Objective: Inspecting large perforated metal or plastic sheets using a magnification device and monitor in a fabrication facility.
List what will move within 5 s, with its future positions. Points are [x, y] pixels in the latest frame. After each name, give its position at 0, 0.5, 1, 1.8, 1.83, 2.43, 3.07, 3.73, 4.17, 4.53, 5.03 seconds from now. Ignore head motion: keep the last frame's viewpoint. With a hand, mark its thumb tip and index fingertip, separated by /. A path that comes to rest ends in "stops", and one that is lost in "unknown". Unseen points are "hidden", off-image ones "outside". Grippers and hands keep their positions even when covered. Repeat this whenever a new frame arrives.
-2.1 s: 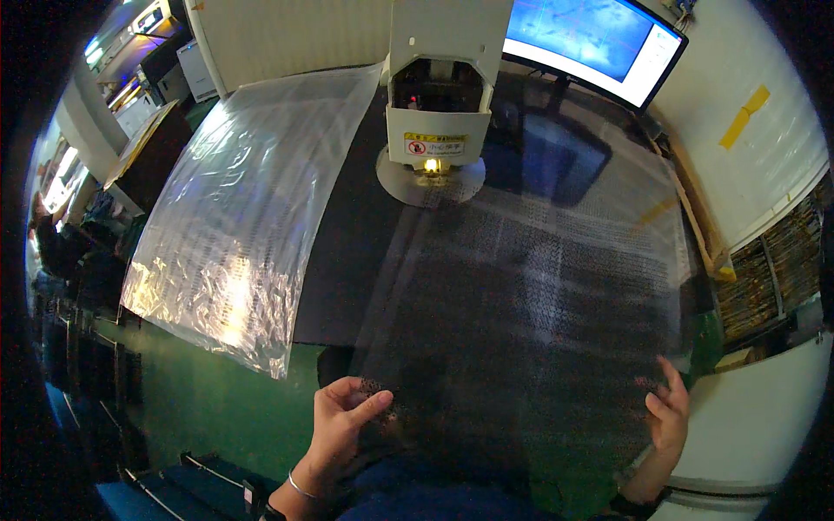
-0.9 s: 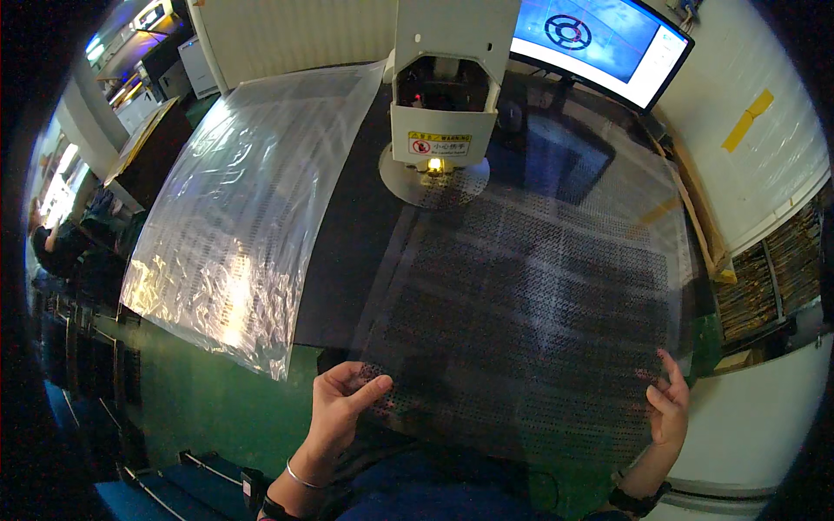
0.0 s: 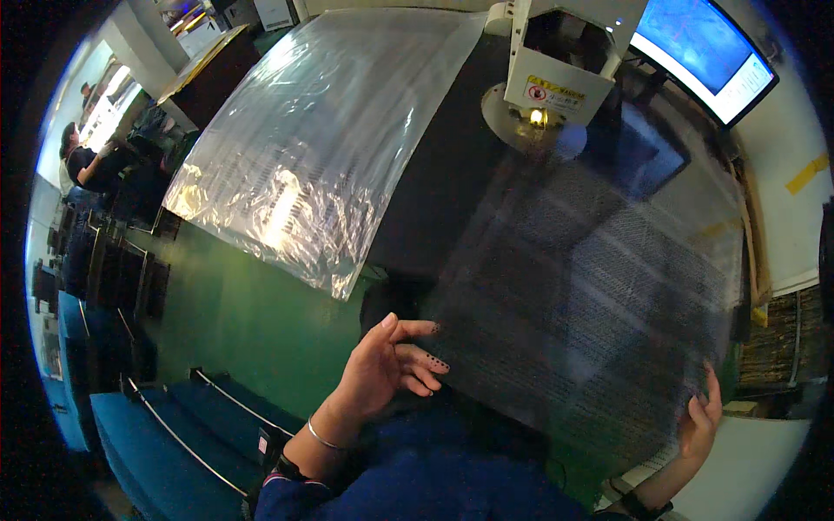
transparent sheet with fine grid pattern: [593, 289] [585, 304] [579, 305] [593, 320] [597, 317] [688, 255] [677, 225] [685, 225] stops
large clear plastic bag: [319, 137] [319, 137] [319, 137] [319, 137] [319, 137] [319, 137] [319, 137] [315, 124] [312, 118] [318, 117] [335, 120]
left hand: [388, 315]/[432, 331] [431, 377]/[441, 344] [448, 367]/[458, 371] [419, 380]/[425, 372] [421, 378]/[426, 369] [383, 340]/[395, 327] [231, 244]/[220, 242] [218, 218]/[224, 230] [204, 205]/[216, 226] [216, 191]/[210, 174] [215, 179]/[196, 186]
right hand: [695, 398]/[706, 361] [701, 397]/[707, 365] [705, 394]/[709, 372] [677, 385]/[679, 370] [678, 385]/[681, 369] [691, 337]/[702, 330] [704, 321]/[693, 306] [582, 238]/[587, 218] [576, 233]/[573, 225] [574, 238]/[570, 230] [577, 243]/[573, 239]

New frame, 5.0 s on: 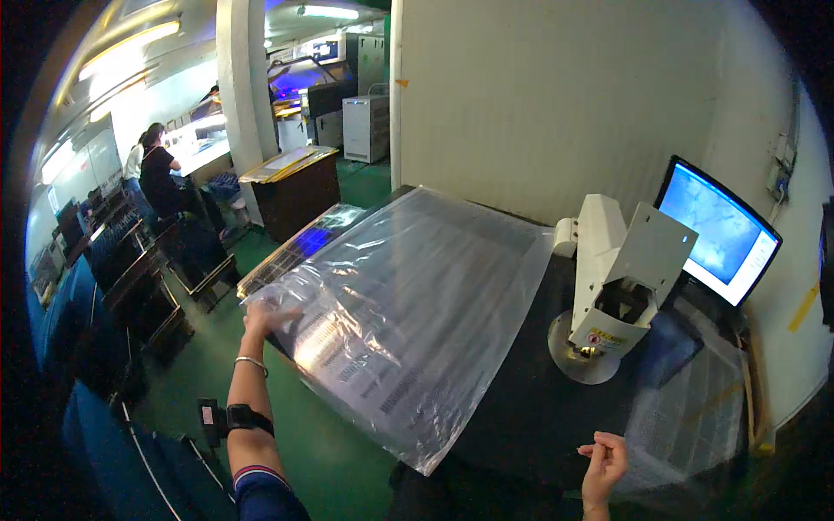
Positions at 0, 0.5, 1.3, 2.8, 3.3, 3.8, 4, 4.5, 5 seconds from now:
transparent sheets with black stripes: [410, 315] [410, 325] [395, 338] [500, 305] [457, 350] [365, 373] [370, 400] [374, 404] [439, 249]
left hand: [299, 315]/[275, 307] [296, 325]/[289, 318] [283, 357]/[289, 348] [270, 440]/[273, 414] [268, 434]/[273, 428] [273, 438]/[284, 434] [307, 461]/[322, 458] [336, 506]/[350, 497] [342, 453]/[316, 415]
right hand: [601, 443]/[598, 440] [601, 442]/[599, 437] [602, 442]/[599, 439] [723, 435]/[730, 406] [665, 416]/[675, 382] [542, 418]/[587, 362] [440, 517]/[415, 473] [432, 501]/[411, 494] [623, 435]/[620, 425]

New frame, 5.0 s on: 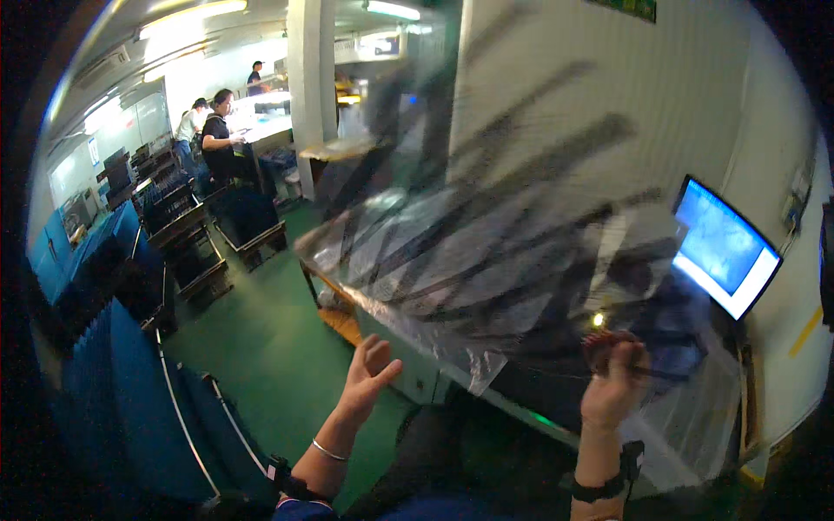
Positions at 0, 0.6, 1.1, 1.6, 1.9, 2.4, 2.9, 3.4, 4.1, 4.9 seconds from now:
transparent sheets with black stripes: [495, 221] [568, 245] [562, 247] [583, 256] [569, 300] [500, 354] [480, 353] [469, 358] [485, 381] [489, 345]
left hand: [396, 363]/[376, 337] [373, 335]/[365, 321] [375, 341]/[369, 326] [367, 337]/[358, 322] [333, 311]/[339, 302] [336, 333]/[342, 329] [349, 334]/[357, 332] [350, 339]/[358, 337] [326, 394]/[325, 379] [315, 390]/[309, 375]
right hand: [620, 347]/[618, 341] [693, 372]/[690, 367] [691, 373]/[687, 371] [694, 390]/[696, 379] [695, 369]/[693, 347] [640, 360]/[643, 347] [636, 353]/[639, 345] [639, 356]/[644, 345] [606, 396]/[598, 393] [610, 428]/[616, 415]

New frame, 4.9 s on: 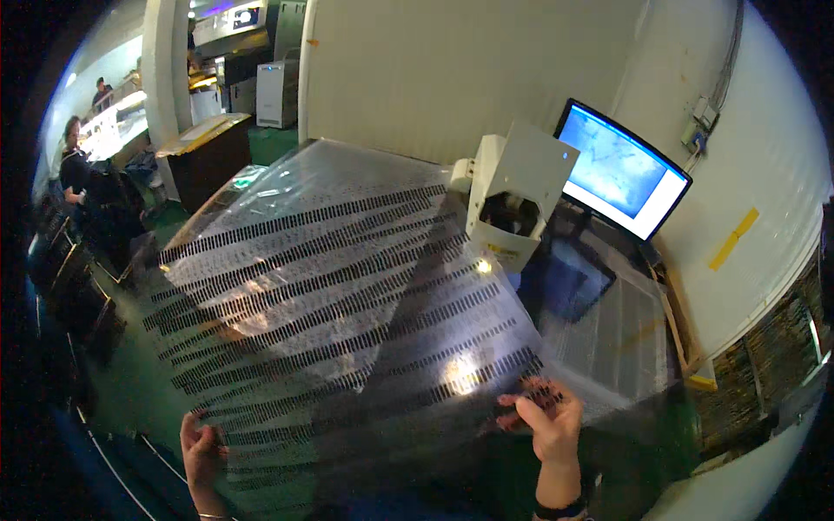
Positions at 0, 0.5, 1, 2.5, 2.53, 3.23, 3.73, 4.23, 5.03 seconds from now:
transparent sheets with black stripes: [352, 332] [346, 319] [361, 328] [448, 325] [459, 334] [464, 389] [261, 294] [273, 369] [261, 372]
left hand: [207, 426]/[198, 411] [209, 423]/[202, 409] [214, 411]/[202, 386] [223, 320]/[145, 267] [228, 311]/[137, 252] [294, 362]/[299, 347] [160, 351]/[161, 345] [203, 420]/[202, 407] [251, 448]/[239, 439]
right hand: [525, 401]/[528, 384] [551, 435]/[555, 399] [558, 388]/[554, 368] [617, 358]/[618, 343] [619, 354]/[619, 340] [615, 329]/[622, 309] [495, 439]/[491, 404] [433, 416]/[428, 404] [465, 396]/[461, 395]

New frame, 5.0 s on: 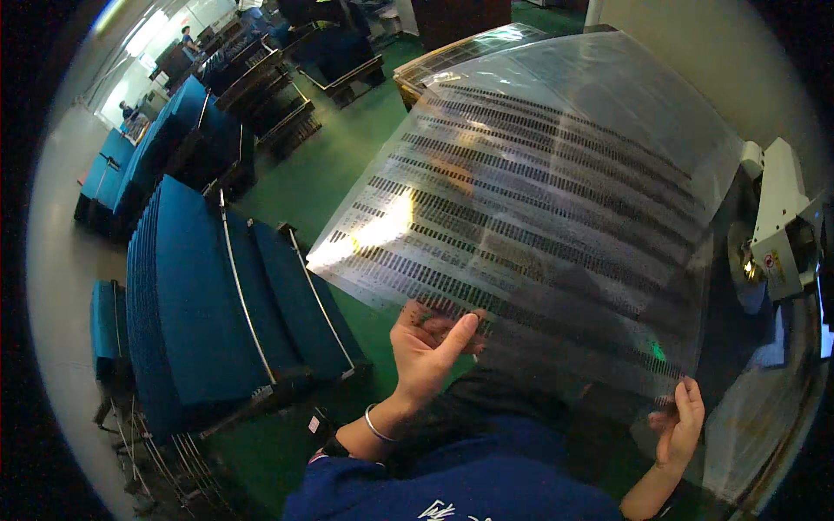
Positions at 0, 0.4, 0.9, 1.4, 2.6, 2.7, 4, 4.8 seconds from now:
transparent sheets with black stripes: [528, 234] [524, 235] [523, 235] [561, 242] [609, 262] [608, 263] [597, 269] [609, 285]
left hand: [469, 319]/[457, 300] [478, 326]/[464, 308] [482, 328]/[469, 314] [456, 307]/[437, 282] [408, 270]/[415, 266] [408, 270]/[415, 266] [380, 272]/[387, 263] [389, 258]/[377, 229]
right hand: [686, 385]/[680, 379] [690, 386]/[686, 379] [690, 386]/[688, 378] [684, 395]/[676, 402] [698, 387]/[683, 398] [697, 387]/[683, 398] [650, 438]/[651, 433] [629, 463]/[617, 462]

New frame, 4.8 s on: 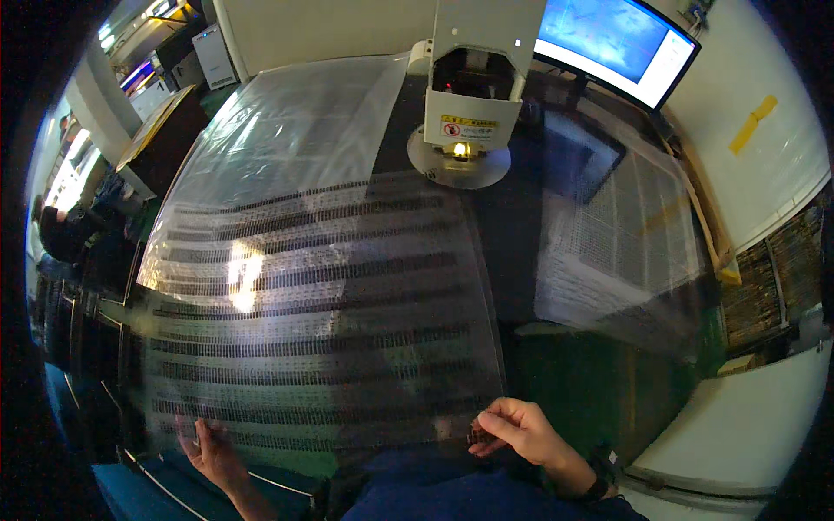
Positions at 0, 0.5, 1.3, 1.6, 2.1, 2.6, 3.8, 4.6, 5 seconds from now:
transparent sheets with black stripes: [313, 319] [339, 295] [345, 284] [345, 283] [347, 282] [345, 280] [346, 287] [349, 278] [350, 276]
left hand: [198, 427]/[182, 414] [199, 405]/[181, 391] [204, 389]/[188, 374] [205, 387]/[189, 371] [205, 387]/[188, 372] [205, 386]/[189, 371] [211, 386]/[191, 371] [213, 379]/[193, 364] [215, 377]/[194, 363]
right hand: [485, 418]/[477, 425] [508, 399]/[496, 407] [514, 373]/[501, 380] [514, 371]/[502, 378] [516, 370]/[503, 378] [521, 349]/[507, 368] [517, 368]/[510, 373] [520, 356]/[513, 361] [520, 355]/[513, 360]

